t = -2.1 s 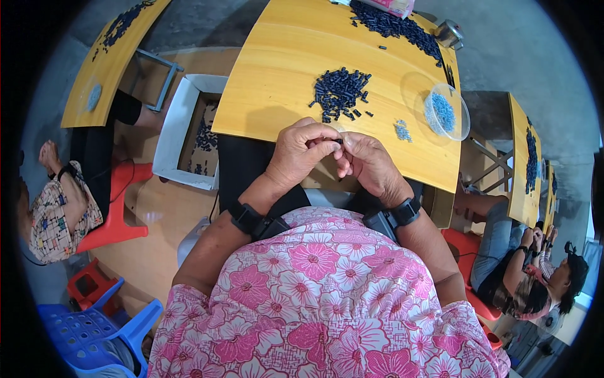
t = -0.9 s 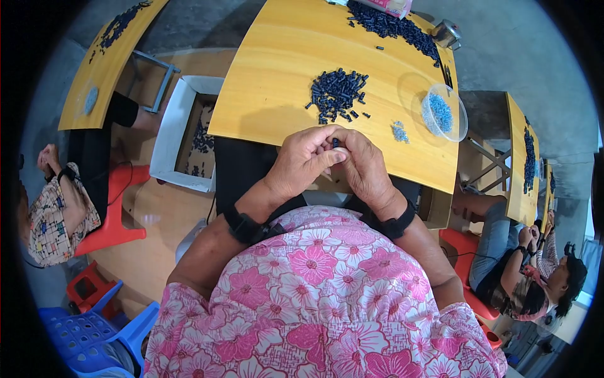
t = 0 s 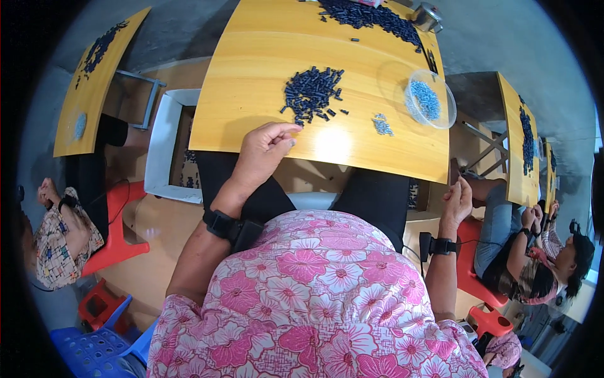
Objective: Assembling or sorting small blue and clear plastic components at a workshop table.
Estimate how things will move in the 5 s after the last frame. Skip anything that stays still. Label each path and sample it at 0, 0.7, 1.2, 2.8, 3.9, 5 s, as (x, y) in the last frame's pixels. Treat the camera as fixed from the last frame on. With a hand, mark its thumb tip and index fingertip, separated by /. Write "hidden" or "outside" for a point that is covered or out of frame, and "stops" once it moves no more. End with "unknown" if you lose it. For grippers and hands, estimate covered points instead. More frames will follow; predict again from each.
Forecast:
small dark blue plastic tube: (331, 112) (331, 112) (334, 113) hidden (298, 139) hidden
right hand: (455, 181)/(456, 177) (341, 124)/(342, 120) (338, 117)/(341, 117) (308, 138)/(305, 131) (306, 144)/(303, 133) (397, 140)/(397, 134)

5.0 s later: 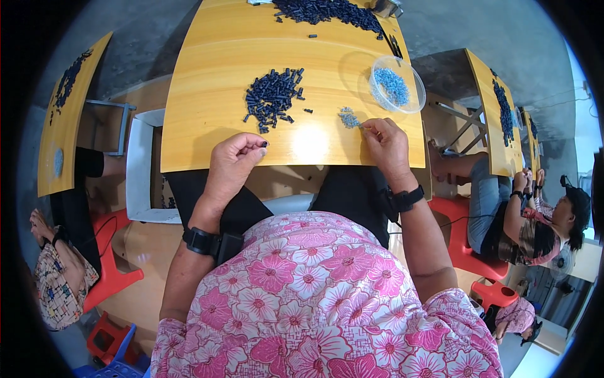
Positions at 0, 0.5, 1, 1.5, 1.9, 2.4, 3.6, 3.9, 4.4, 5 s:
small dark blue plastic tube: (309, 111) (309, 111) (309, 111) (309, 111) (309, 111) (309, 111) (309, 111) (311, 104) (308, 110) (290, 133)
tiny translucent light blue insert: hidden hidden hidden (359, 129) (292, 134) (272, 138) hidden hidden hidden hidden
right hand: (369, 131)/(368, 125) (367, 132)/(367, 128) (365, 132)/(365, 129) (366, 132)/(367, 131) (304, 135)/(301, 132) (283, 139)/(280, 134) (303, 129)/(297, 124) (317, 111)/(317, 107) (312, 114)/(310, 112) (297, 135)/(290, 130)

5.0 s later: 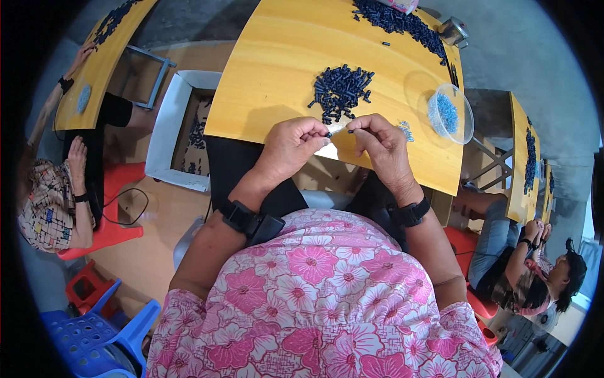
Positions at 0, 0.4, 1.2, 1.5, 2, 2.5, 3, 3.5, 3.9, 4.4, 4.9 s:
small dark blue plastic tube: (351, 130) (333, 134) (331, 136) (330, 137) (331, 133) (333, 128) (331, 132) (331, 133) (331, 131) (328, 138) (328, 137)
left hand: (324, 141)/(322, 138) (325, 142)/(324, 139) (324, 143)/(322, 141) (323, 142)/(322, 139) (323, 141)/(323, 138) (324, 138)/(325, 135) (325, 138)/(327, 131) (322, 138)/(327, 132) (328, 148)/(331, 124) (336, 156)/(335, 133) (335, 152)/(332, 134)
right hand: (357, 134)/(351, 128) (342, 133)/(334, 131) (340, 135)/(334, 132) (338, 138)/(332, 134) (334, 137)/(328, 127) (342, 123)/(334, 133) (336, 124)/(328, 141) (336, 130)/(325, 142) (333, 138)/(326, 138) (328, 150)/(325, 135) (332, 141)/(324, 132)

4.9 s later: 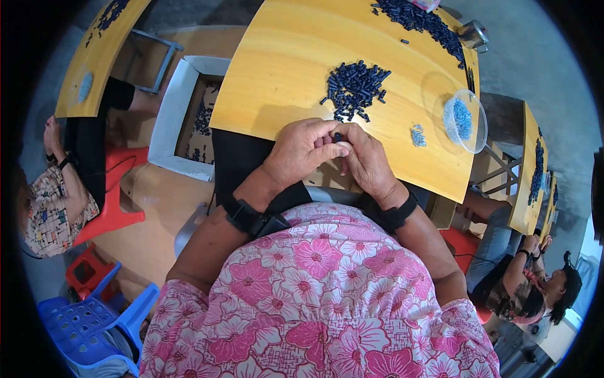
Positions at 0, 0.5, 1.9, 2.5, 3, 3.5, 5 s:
small dark blue plastic tube: (338, 138) (458, 163) hidden hidden hidden hidden hidden
small dark blue plastic tube: (338, 136) (459, 162) hidden hidden hidden hidden hidden
small dark blue plastic tube: hidden hidden hidden hidden hidden (337, 112) (339, 127)
left hand: (344, 152)/(342, 133) (323, 141)/(332, 118) (330, 147)/(331, 147) (333, 147)/(334, 145) (333, 148)/(334, 146) (333, 148)/(334, 147) (336, 135)/(334, 132)
right hand: (341, 140)/(334, 131) (453, 169)/(456, 156) (361, 138)/(360, 133) (352, 120)/(349, 117) (350, 115)/(347, 111) (347, 114)/(344, 111) (348, 133)/(347, 125)

